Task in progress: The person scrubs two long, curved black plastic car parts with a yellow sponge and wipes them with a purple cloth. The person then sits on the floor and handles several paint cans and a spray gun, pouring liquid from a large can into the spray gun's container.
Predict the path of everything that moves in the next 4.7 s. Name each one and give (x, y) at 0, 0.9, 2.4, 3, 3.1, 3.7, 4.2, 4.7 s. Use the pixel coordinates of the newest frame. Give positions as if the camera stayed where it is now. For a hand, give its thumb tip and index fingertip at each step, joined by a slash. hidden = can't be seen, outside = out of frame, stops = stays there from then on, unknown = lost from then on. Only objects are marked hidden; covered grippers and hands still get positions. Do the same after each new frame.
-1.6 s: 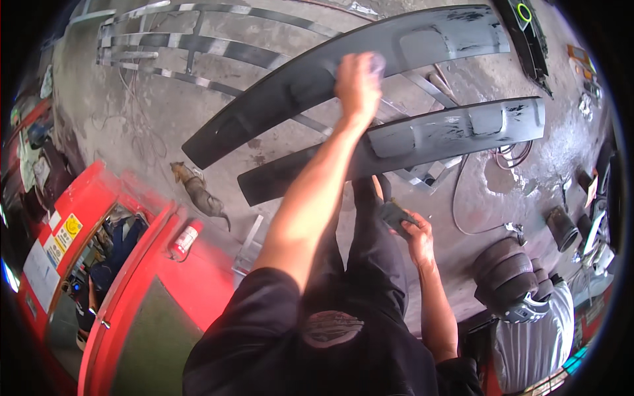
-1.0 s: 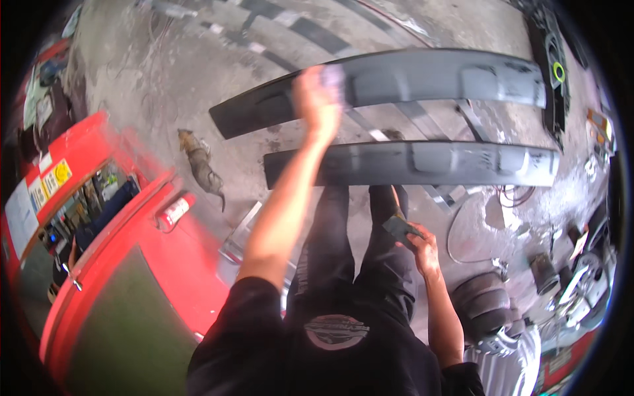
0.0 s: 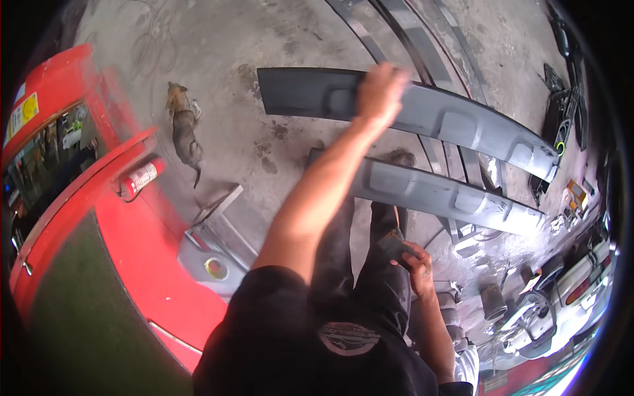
purple cloth: (398, 81) (332, 108) (542, 152) (540, 167) (537, 171) (551, 155) (531, 177) (507, 196)
yellow and dark sanding sponge: (394, 247) (388, 253) (430, 259) (432, 253) (433, 255) (429, 256) (433, 251) (428, 257)
left hand: (391, 90)/(396, 77) (335, 116)/(323, 102) (542, 149)/(548, 140) (537, 163)/(546, 159) (533, 168)/(543, 165) (554, 155)/(560, 149) (528, 174)/(526, 182) (511, 193)/(520, 182)
right hand: (406, 255)/(398, 244) (399, 262)/(392, 249) (433, 267)/(431, 256) (433, 263)/(432, 252) (434, 264)/(434, 252) (430, 265)/(430, 254) (433, 262)/(432, 250) (428, 267)/(428, 254)

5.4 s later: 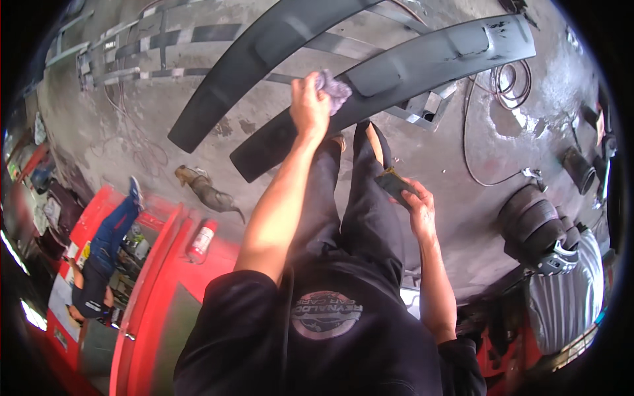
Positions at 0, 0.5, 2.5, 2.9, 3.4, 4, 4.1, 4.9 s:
purple cloth: (333, 91) (240, 150) (240, 149) (294, 134) (246, 168) (339, 119) (386, 109) (461, 36)
yellow and dark sanding sponge: (394, 186) (382, 206) (415, 200) (410, 199) (405, 201) (414, 205) (419, 206) (479, 180)
left hand: (322, 93)/(316, 75) (237, 153)/(223, 146) (241, 154)/(229, 149) (296, 143)/(282, 136) (247, 172)/(234, 173) (347, 127)/(330, 127) (381, 118)/(368, 111) (461, 31)/(452, 14)
right hand: (406, 193)/(398, 180) (392, 213)/(385, 200) (426, 205)/(417, 196) (420, 202)/(412, 193) (415, 204)/(405, 195) (426, 210)/(417, 199) (428, 213)/(421, 201) (485, 190)/(479, 176)

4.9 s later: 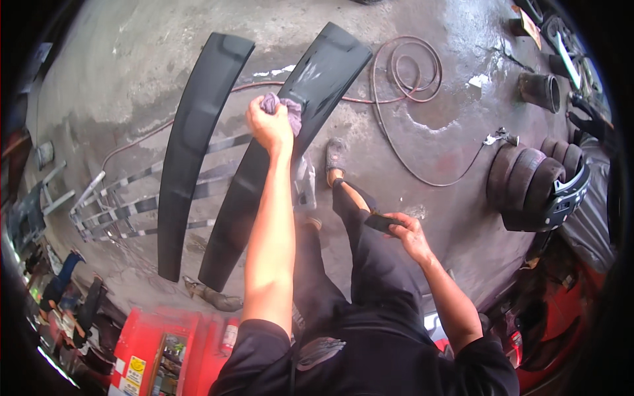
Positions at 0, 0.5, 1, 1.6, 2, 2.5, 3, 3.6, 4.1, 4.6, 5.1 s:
purple cloth: (283, 110) (347, 47) (284, 137) (336, 94) (324, 131) (310, 150) (255, 198) (310, 53) (310, 120) (245, 239) (261, 195)
yellow and dark sanding sponge: (382, 223) (407, 201) (393, 218) (387, 226) (388, 226) (386, 227) (381, 230) (396, 220) (390, 219) (395, 212) (381, 214)
left hand: (280, 106)/(263, 99) (341, 52)/(348, 38) (280, 138)/(276, 121) (322, 107)/(341, 99) (320, 122)/(335, 117) (305, 148)/(317, 140) (245, 201)/(240, 186) (311, 33)/(302, 23) (297, 136)/(313, 119) (239, 235)/(229, 227) (266, 203)/(259, 188)
right hand: (392, 228)/(383, 217) (420, 205)/(410, 195) (405, 225)/(395, 214) (397, 233)/(389, 223) (397, 233)/(390, 222) (396, 234)/(388, 224) (392, 237)/(385, 225) (406, 226)/(398, 215) (402, 225)/(393, 215) (406, 214)/(395, 205) (392, 216)/(383, 208)

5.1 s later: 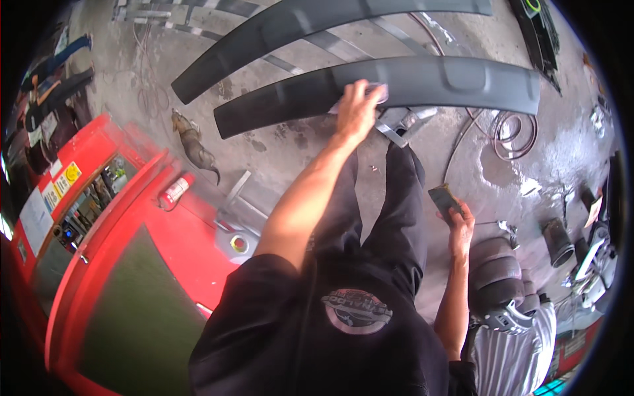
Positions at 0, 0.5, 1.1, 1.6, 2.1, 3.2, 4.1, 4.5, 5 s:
purple cloth: (374, 95) (256, 107) (241, 116) (261, 136) (329, 190) (434, 248) (498, 250) (479, 285) (473, 303)
yellow and dark sanding sponge: (444, 200) (420, 184) (396, 165) (403, 175) (419, 235) (436, 280) (435, 302) (467, 314) (473, 307)
left hand: (369, 104)/(380, 89) (264, 119)/(254, 106) (234, 117)/(227, 104) (262, 141)/(251, 136) (327, 178)/(343, 166) (448, 277)/(451, 264) (502, 276)/(503, 268) (481, 308)/(485, 295) (477, 320)/(481, 308)
right hand: (451, 209)/(448, 197) (427, 191)/(423, 178) (406, 173)/(401, 163) (409, 181)/(404, 167) (418, 243)/(423, 233) (428, 286)/(435, 280) (431, 305)/(432, 302) (464, 314)/(465, 315) (470, 305)/(473, 306)

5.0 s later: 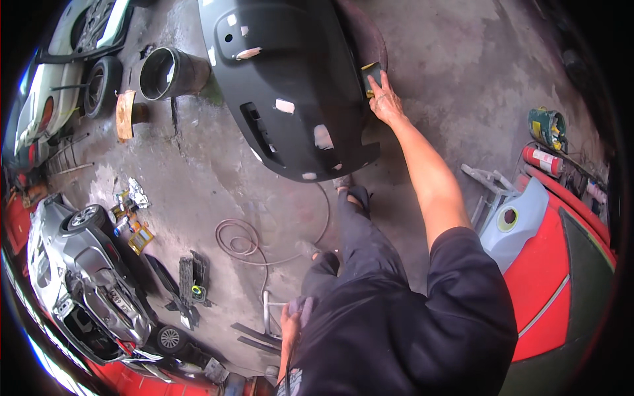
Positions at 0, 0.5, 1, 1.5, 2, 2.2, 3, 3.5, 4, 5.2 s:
purple cloth: (302, 309) (310, 294) (285, 265) (220, 264) (206, 231) (196, 181) (129, 107) hidden hidden hidden
yellow and dark sanding sponge: (371, 78) (381, 78) (300, 168) hidden hidden hidden hidden hidden hidden hidden
spray gun with white-lidded cup: (261, 130) (261, 130) (261, 130) (261, 130) (261, 130) (261, 130) (261, 130) (261, 130) (261, 130) (251, 148)
left hand: (300, 312)/(294, 302) (302, 300)/(292, 288) (276, 278)/(266, 265) (215, 278)/(213, 264) (207, 274)/(204, 260) (218, 270)/(217, 263) (195, 262)/(195, 258) (178, 267)/(178, 261) (178, 274)/(181, 271) (200, 251)/(191, 245)
right hand: (373, 97)/(371, 76) (385, 89)/(383, 75) (317, 173)/(306, 149) (228, 284)/(217, 262) (198, 236)/(200, 223) (187, 185)/(192, 171) (164, 128)/(162, 116) (198, 242)/(212, 238) (201, 267)/(211, 255) (262, 159)/(265, 157)

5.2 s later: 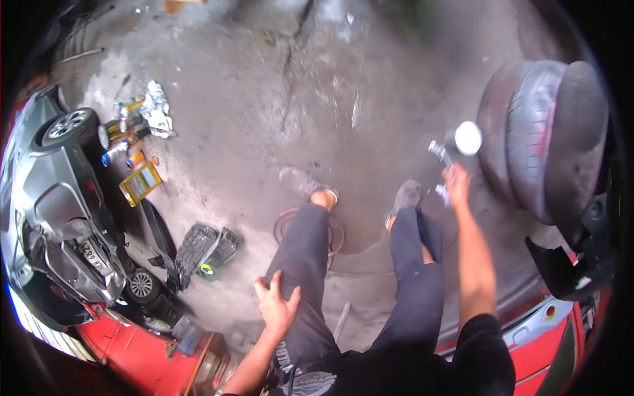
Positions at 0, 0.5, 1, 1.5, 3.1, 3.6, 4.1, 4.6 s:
spray gun with white-lidded cup: (451, 150) (379, 322) (173, 279) (100, 193) (118, 118) (107, 142) (111, 147) (117, 152)
white rag: (157, 107) (157, 107) (157, 107) (157, 107) (114, 123) (110, 125) (95, 140) (104, 138)
left hand: (298, 290)/(277, 272) (303, 346)/(293, 325) (215, 337)/(216, 335) (161, 294)/(164, 284) (115, 133)/(114, 131) (99, 131)/(105, 115) (103, 140)/(90, 140) (117, 153)/(120, 143)
right hand: (447, 172)/(450, 168) (404, 318)/(403, 304) (236, 299)/(219, 276) (128, 199)/(123, 186) (134, 124)/(135, 115) (127, 148)/(126, 141) (124, 151)/(126, 143) (133, 151)/(131, 149)

